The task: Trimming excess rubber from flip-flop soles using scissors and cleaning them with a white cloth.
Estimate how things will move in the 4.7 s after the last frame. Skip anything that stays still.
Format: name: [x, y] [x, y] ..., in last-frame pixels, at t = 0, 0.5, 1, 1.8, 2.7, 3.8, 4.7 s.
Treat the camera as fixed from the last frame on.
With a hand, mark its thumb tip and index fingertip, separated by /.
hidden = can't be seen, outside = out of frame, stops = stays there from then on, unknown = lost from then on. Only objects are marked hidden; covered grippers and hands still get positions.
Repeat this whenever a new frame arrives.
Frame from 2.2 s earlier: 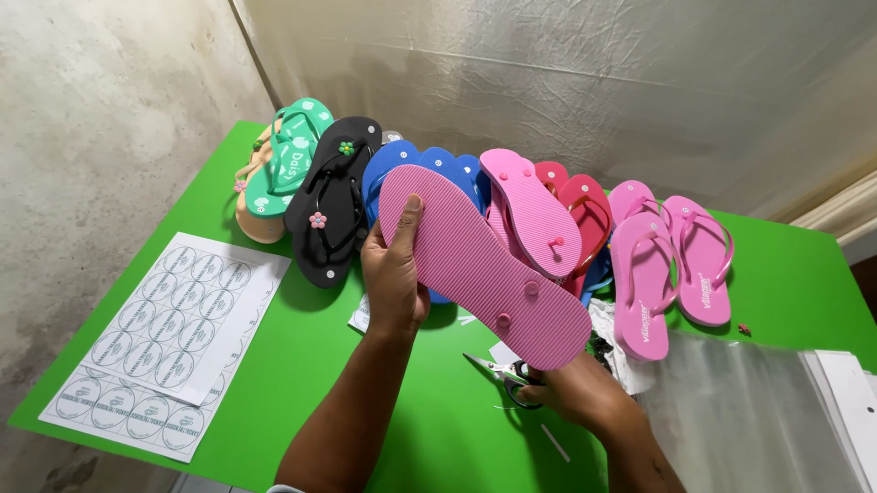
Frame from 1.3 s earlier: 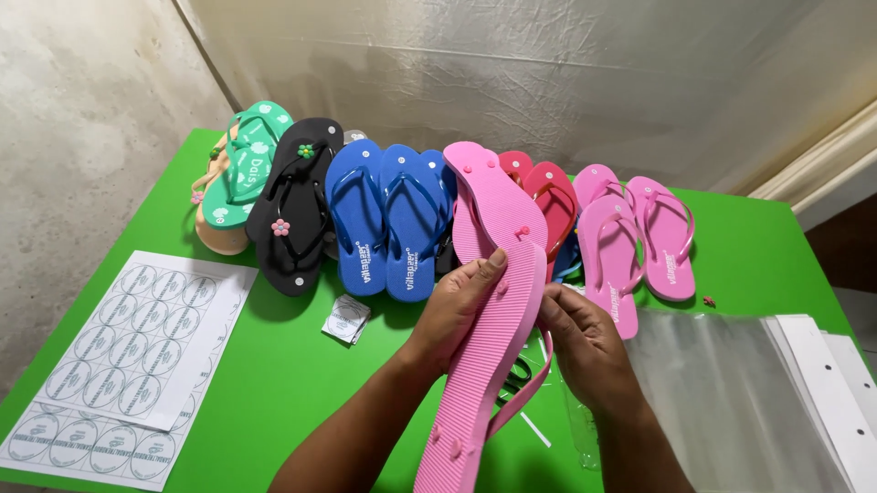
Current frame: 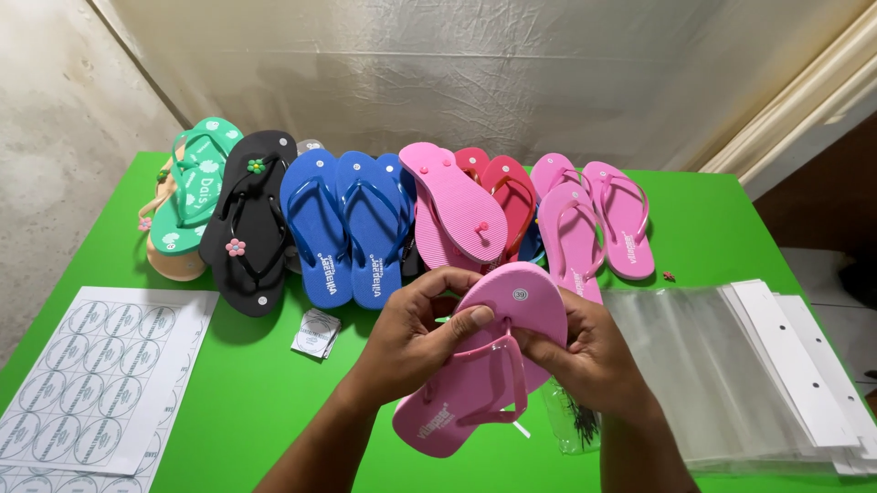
pink flip-flop: [482, 359] [495, 368] [475, 346] [449, 297] [310, 451] [478, 410] [447, 432]
left hand: [489, 313]/[494, 293] [495, 330]/[505, 308] [464, 275]/[468, 265] [381, 248]/[367, 229] [351, 283]/[335, 258] [436, 323]/[432, 313] [428, 335]/[440, 329]
right hand: [516, 336]/[505, 319] [523, 356]/[527, 353] [527, 298]/[499, 286] [458, 354]/[459, 352] [464, 400]/[487, 386] [502, 365]/[518, 372] [559, 312]/[588, 315]

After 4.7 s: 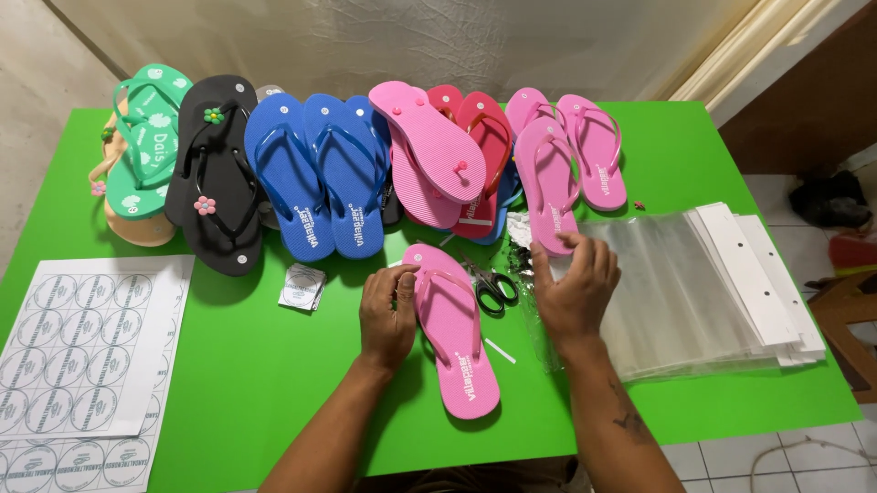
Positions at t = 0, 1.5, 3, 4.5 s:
pink flip-flop: [547, 185] [440, 307] [422, 317] [381, 330]
left hand: [408, 275]/[419, 269] [354, 263]/[356, 229] [343, 260]/[367, 243] [365, 290]/[362, 230]
right hand: [534, 244]/[562, 244] [523, 315]/[468, 335] [476, 367]/[445, 346] [488, 318]/[501, 301]

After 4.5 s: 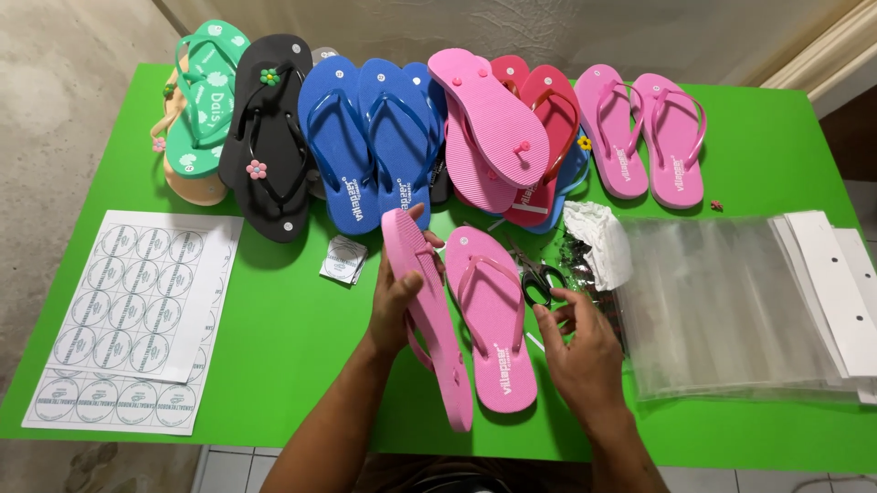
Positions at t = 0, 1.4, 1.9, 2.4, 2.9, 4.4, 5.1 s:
pink flip-flop: [428, 315] [424, 303] [423, 309] [423, 321] [426, 324] [438, 351] [424, 354]
black-handled scissors: [536, 277] [534, 270] [535, 269] [537, 270] [534, 297] [512, 342] [518, 345]
left hand: [419, 274]/[418, 209] [349, 246]/[379, 211] [353, 240]/[405, 210] [384, 264]/[424, 210] [409, 274]/[443, 216] [458, 272]/[472, 256] [461, 273]/[478, 291]
right hand: [539, 314]/[553, 297] [537, 291]/[555, 282] [536, 293]/[554, 281] [540, 294]/[555, 285] [511, 315]/[525, 321] [515, 363]/[528, 377] [516, 363]/[536, 377]

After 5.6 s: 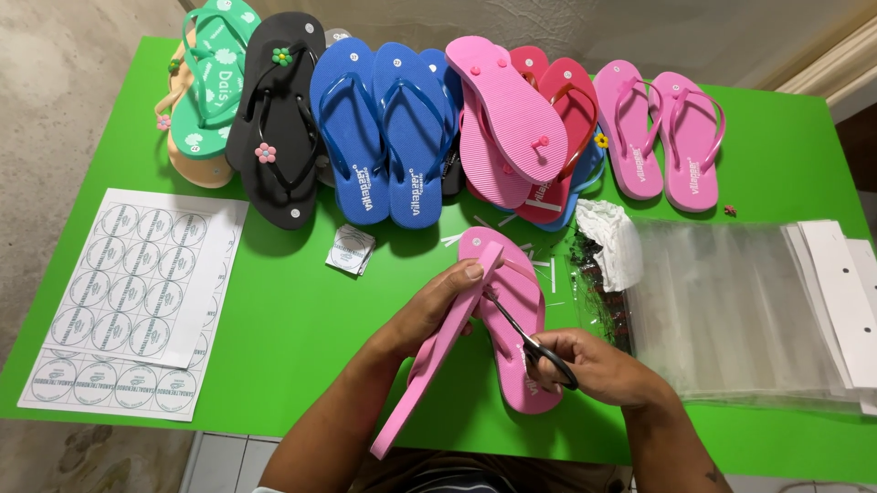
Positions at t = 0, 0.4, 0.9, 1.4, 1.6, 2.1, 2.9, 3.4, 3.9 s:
pink flip-flop: [438, 349] [437, 348] [437, 348] [463, 349] [458, 333] [468, 322] [454, 352] stops
black-handled scissors: [532, 345] [529, 344] [529, 344] [539, 344] [513, 369] [509, 369] [549, 390] [553, 386] [570, 380]
left hand: [478, 268]/[489, 291] [477, 266]/[496, 279] [473, 264]/[497, 266] [480, 299]/[487, 236] [441, 280]/[461, 213] [482, 303]/[468, 287] [480, 344]/[496, 318] [476, 341]/[498, 315] [497, 345]/[504, 320]
right hand: [531, 366]/[544, 378] [526, 365]/[537, 380] [535, 369]/[542, 377] [549, 369]/[529, 380] [483, 399]/[496, 365] [468, 390]/[493, 348] [536, 426]/[573, 409] [551, 413]/[587, 405] [569, 410]/[608, 394]

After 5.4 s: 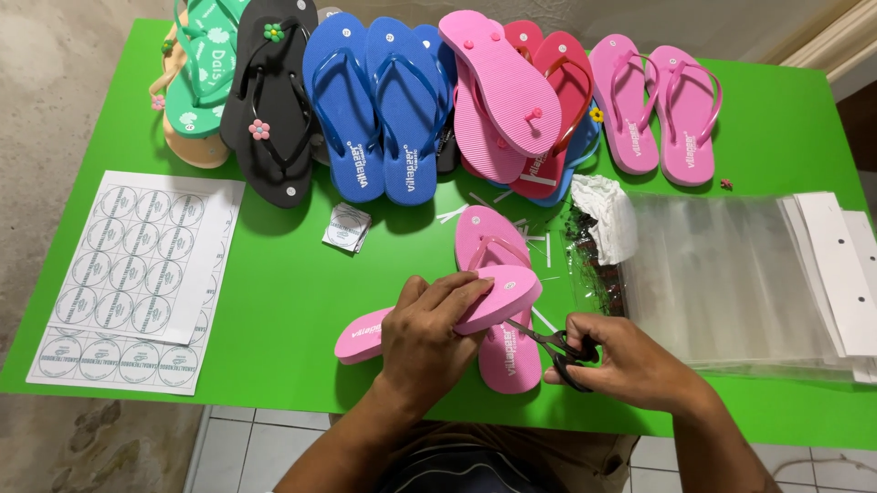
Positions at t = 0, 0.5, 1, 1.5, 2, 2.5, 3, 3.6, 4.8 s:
pink flip-flop: [438, 315] [438, 312] [438, 306] [432, 303] [428, 287] [430, 275] [430, 274] [464, 228] [451, 199]
black-handled scissors: [555, 346] [548, 344] [557, 336] [575, 330] [688, 249] [670, 254] [678, 263] [678, 263] [664, 251]
left hand: [475, 315]/[487, 280] [471, 311]/[484, 275] [469, 299]/[479, 259] [468, 290]/[470, 255] [369, 248]/[370, 227] [362, 248]/[365, 232] [385, 275]/[368, 245] [514, 293]/[488, 257] [511, 263]/[499, 248]
right hand: [556, 366]/[589, 356] [548, 363]/[581, 355] [539, 353]/[559, 359] [553, 350]/[558, 358] [665, 255]/[694, 282] [654, 265]/[674, 263] [497, 365]/[528, 286] [551, 318]/[573, 279] [662, 271]/[674, 282]

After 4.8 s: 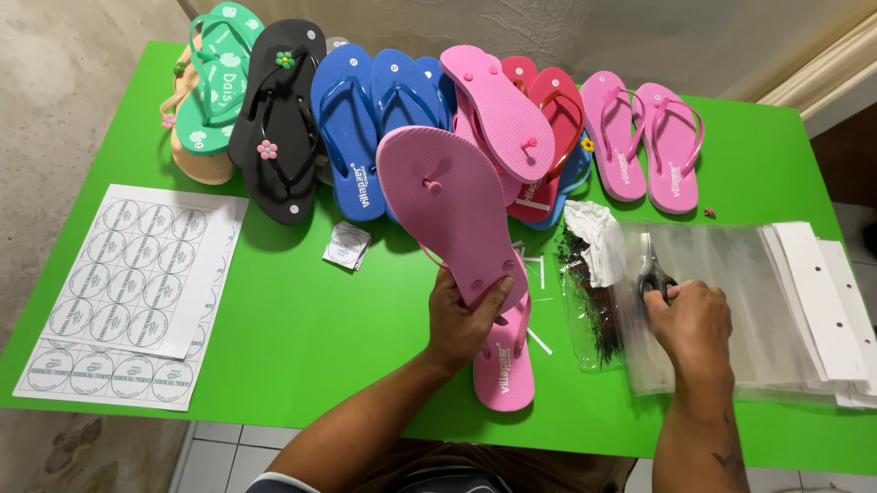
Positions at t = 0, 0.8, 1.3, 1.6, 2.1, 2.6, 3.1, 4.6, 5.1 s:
pink flip-flop: [452, 222] [456, 235] [467, 249] [473, 256] [506, 207] [553, 254] [562, 282] [563, 266] [548, 245]
black-handled scissors: [654, 275] [547, 348] [554, 346] [557, 347] [574, 334] [600, 341] [592, 343] [595, 339] [622, 314]
left hand: [509, 284]/[497, 269] [515, 287]/[509, 281] [518, 293]/[517, 279] [518, 296]/[505, 267] [503, 289]/[503, 261] [510, 322]/[523, 298] [509, 336]/[525, 318] [522, 334]/[531, 301] [516, 316]/[520, 280]
right hand: [652, 294]/[664, 305] [575, 349]/[547, 397] [581, 340]/[557, 395] [576, 344]/[566, 395] [556, 360]/[586, 352] [617, 367]/[639, 342] [626, 347]/[630, 341] [609, 360]/[628, 341] [623, 345]/[645, 323]

